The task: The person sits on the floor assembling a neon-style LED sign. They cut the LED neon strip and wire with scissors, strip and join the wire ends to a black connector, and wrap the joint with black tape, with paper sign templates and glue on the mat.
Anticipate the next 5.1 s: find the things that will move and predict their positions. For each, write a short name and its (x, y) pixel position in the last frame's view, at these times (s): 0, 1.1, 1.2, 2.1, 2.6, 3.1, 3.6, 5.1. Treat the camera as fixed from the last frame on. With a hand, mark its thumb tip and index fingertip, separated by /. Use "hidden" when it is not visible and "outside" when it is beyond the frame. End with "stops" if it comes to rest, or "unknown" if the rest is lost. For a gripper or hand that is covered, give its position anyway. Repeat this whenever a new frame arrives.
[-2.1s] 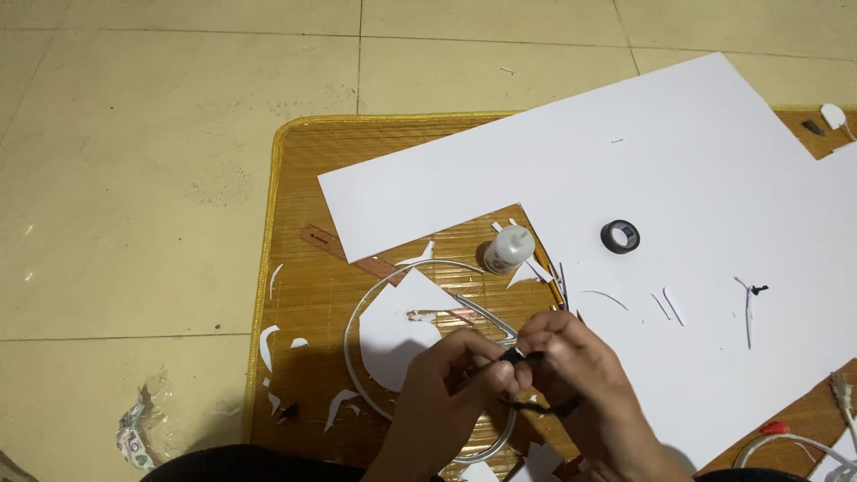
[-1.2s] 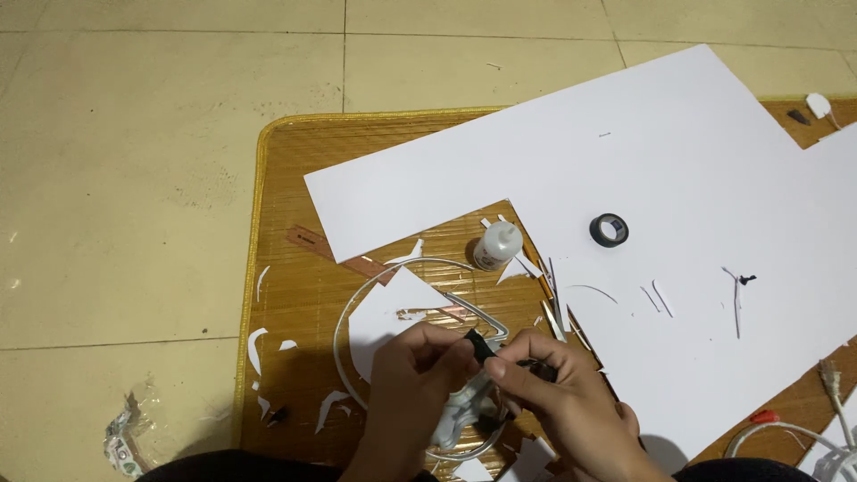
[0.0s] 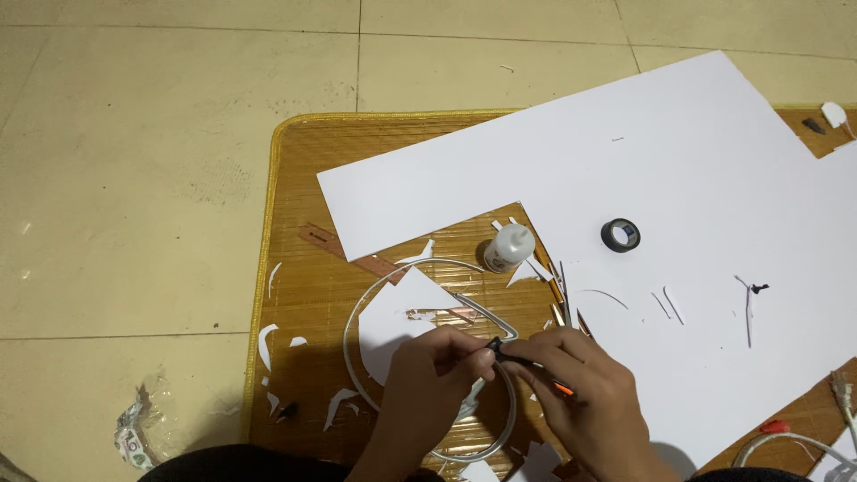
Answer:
strip of black tape: (498, 348) (514, 395) (514, 395) (561, 427) (508, 352) (508, 355) (502, 352) (533, 399)
star-shaped neon piece: (471, 399) (394, 429) (396, 428) (417, 362) (390, 392) (394, 389) (393, 434) (390, 354)
left hand: (486, 360)/(486, 359) (486, 407)/(496, 385) (486, 412)/(493, 399) (506, 369)/(486, 391) (488, 359)/(487, 356) (495, 368)/(491, 374) (493, 363)/(485, 362) (484, 354)/(476, 349)
right hand: (514, 370)/(507, 357) (523, 381)/(517, 393) (525, 377)/(518, 393) (535, 349)/(515, 362) (557, 331)/(515, 347) (519, 363)/(502, 361) (512, 362)/(503, 373) (528, 377)/(532, 396)

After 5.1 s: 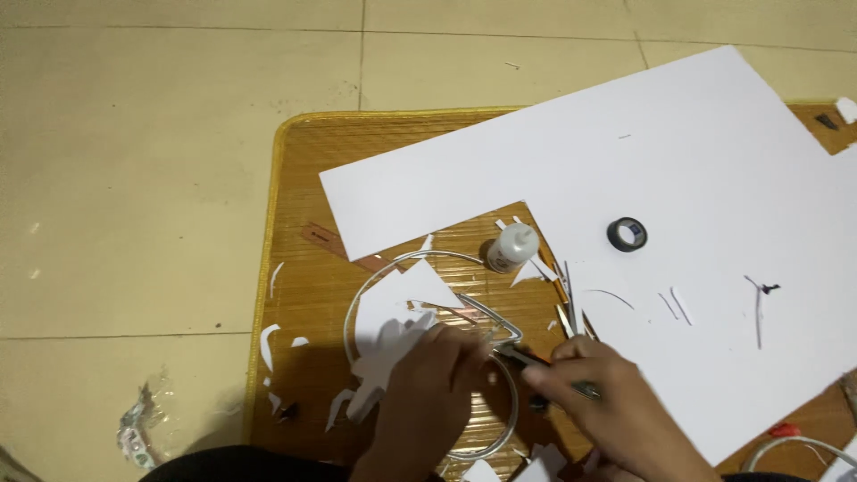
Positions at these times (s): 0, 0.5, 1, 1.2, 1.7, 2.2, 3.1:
strip of black tape: (538, 402) (552, 435) (565, 467) (553, 436) (529, 369) (531, 380) (534, 403)
star-shaped neon piece: (391, 359) (433, 409) (477, 461) (490, 450) (496, 444) (511, 452) (550, 459)
left hand: (487, 358)/(479, 353) (511, 380)/(507, 390) (515, 379)/(509, 396) (512, 376)/(507, 396) (503, 371)/(507, 392) (499, 365)/(513, 383) (504, 397)/(514, 426)
right hand: (532, 380)/(537, 399) (532, 426)/(520, 426) (545, 417)/(542, 430) (554, 399)/(544, 389) (551, 384)/(539, 371) (543, 340)/(509, 334) (704, 266)/(695, 281)

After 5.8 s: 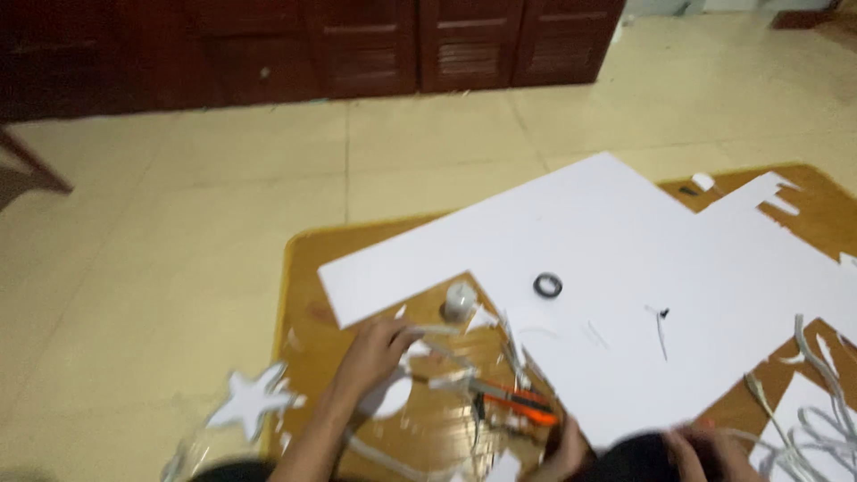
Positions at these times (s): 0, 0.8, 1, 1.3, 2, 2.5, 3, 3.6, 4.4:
long curved LED neon strip: (370, 453) (483, 411) (481, 405) (452, 379) (428, 337) (326, 364) (322, 362) (319, 352) (321, 355)
small two-pin connector: hidden (635, 461) (630, 468) (528, 351) (459, 327) (462, 334) (462, 342) (465, 345) (471, 347)
left hand: (414, 334)/(419, 339) (475, 413)/(460, 408) (464, 414)/(461, 407) (434, 394)/(434, 406) (411, 341)/(409, 340) (421, 342)/(420, 339) (420, 340)/(416, 339) (418, 344)/(418, 331) (421, 343)/(423, 343)
right hand: (673, 438)/(681, 438) outside/(630, 455) outside/(628, 460) (531, 370)/(520, 344) (461, 330)/(454, 323) (462, 346)/(462, 334) (466, 352)/(460, 337) (471, 354)/(474, 345) (477, 353)/(479, 340)

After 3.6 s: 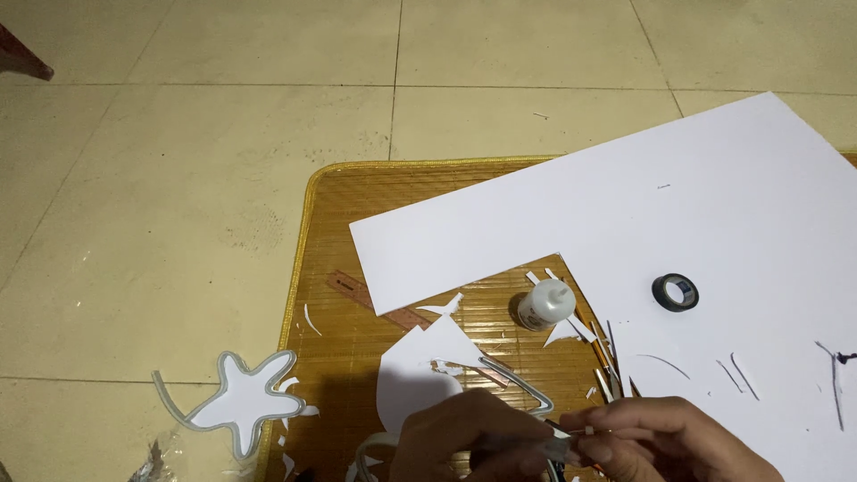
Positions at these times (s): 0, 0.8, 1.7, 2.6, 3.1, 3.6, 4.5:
long curved LED neon strip: (367, 445) (368, 445) (365, 446) (363, 447) (368, 444) (366, 447) (344, 472)
small two-pin connector: (585, 431) (591, 433) (583, 433) (579, 434) (575, 445) (569, 426) (567, 415)
left hand: (539, 468)/(537, 437) (541, 462)/(540, 455) (541, 456)/(541, 451) (544, 452)/(546, 459) (535, 459)/(537, 453) (529, 442)/(538, 451) (527, 432)/(527, 447)
right hand: (596, 452)/(600, 436) (603, 449)/(604, 422) (592, 448)/(599, 426) (594, 446)/(595, 432) (598, 455)/(601, 438) (589, 436)/(593, 414) (585, 423)/(582, 408)

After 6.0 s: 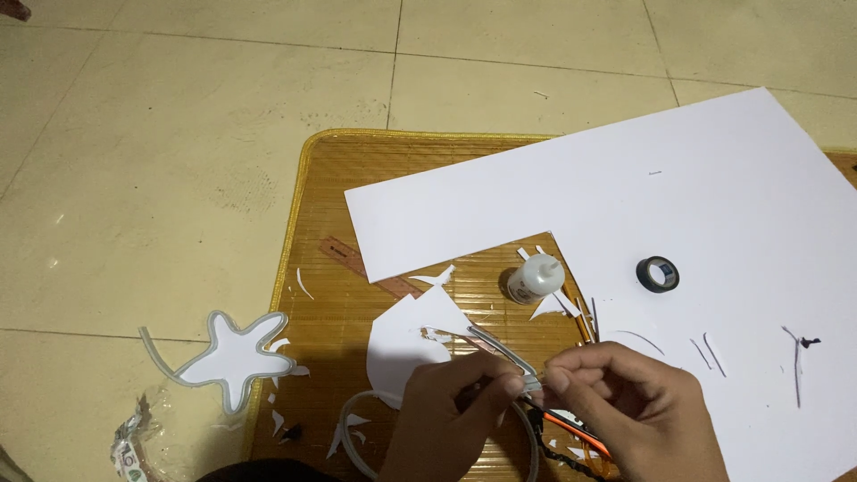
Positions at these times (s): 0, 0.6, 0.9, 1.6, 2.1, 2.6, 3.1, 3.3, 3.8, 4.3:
long curved LED neon strip: (344, 418) (346, 418) (349, 417) (348, 417) (342, 415) (335, 410) (330, 417) (331, 427) (330, 442) (338, 450)
small two-pin connector: (542, 376) (546, 376) (544, 375) (540, 374) (532, 371) (523, 378) (527, 378) (528, 379) (530, 382) (528, 387)
left hand: (516, 380)/(516, 401) (522, 376)/(517, 408) (518, 380)/(515, 406) (519, 378)/(514, 397) (508, 373)/(505, 400) (498, 377)/(491, 399) (502, 372)/(490, 412) (503, 372)/(501, 402) (508, 371)/(504, 403) (511, 383)/(506, 405)
right hand: (558, 387)/(551, 379) (563, 378)/(552, 379) (561, 375)/(550, 377) (555, 378)/(549, 388) (545, 380)/(535, 390) (536, 377)/(524, 413) (537, 372)/(538, 419) (538, 372)/(538, 417) (541, 374)/(538, 418) (540, 383)/(535, 424)

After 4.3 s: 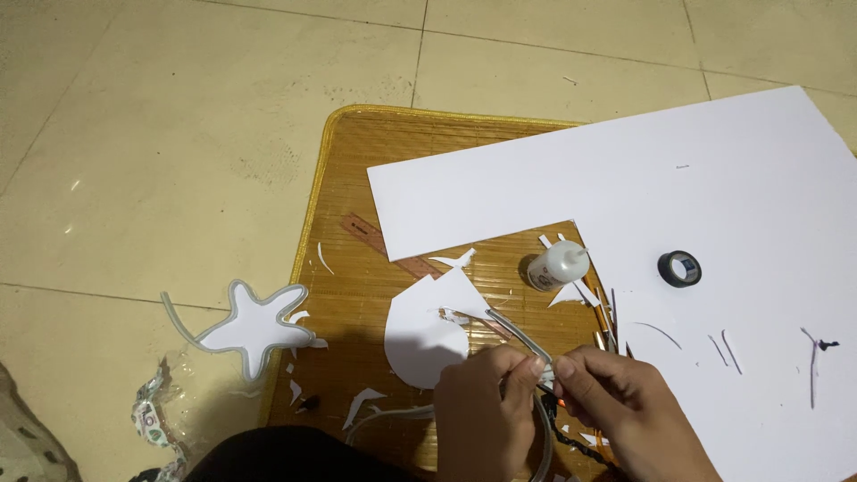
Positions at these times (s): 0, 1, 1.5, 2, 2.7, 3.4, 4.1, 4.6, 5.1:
long curved LED neon strip: (362, 422) (369, 412) (375, 407) (384, 400) (385, 402) (377, 408) (371, 408) (374, 397) (385, 382)
small two-pin connector: (552, 372) (547, 361) (545, 355) (555, 356) (559, 358) (547, 375) (545, 374) (536, 352) (547, 353)
left hand: (537, 366)/(530, 387) (510, 352)/(507, 365) (524, 354)/(530, 356) (542, 366)/(543, 362) (540, 364)/(543, 391) (529, 372)/(535, 402) (536, 372)/(535, 404) (515, 362)/(520, 389) (529, 360)/(531, 388)
right hand: (564, 369)/(557, 408) (572, 333)/(545, 370) (557, 353)/(540, 358) (566, 364)/(555, 354) (575, 344)/(564, 391) (555, 363)/(549, 406) (555, 361)/(546, 401) (601, 313)/(571, 367) (556, 334)/(560, 375)

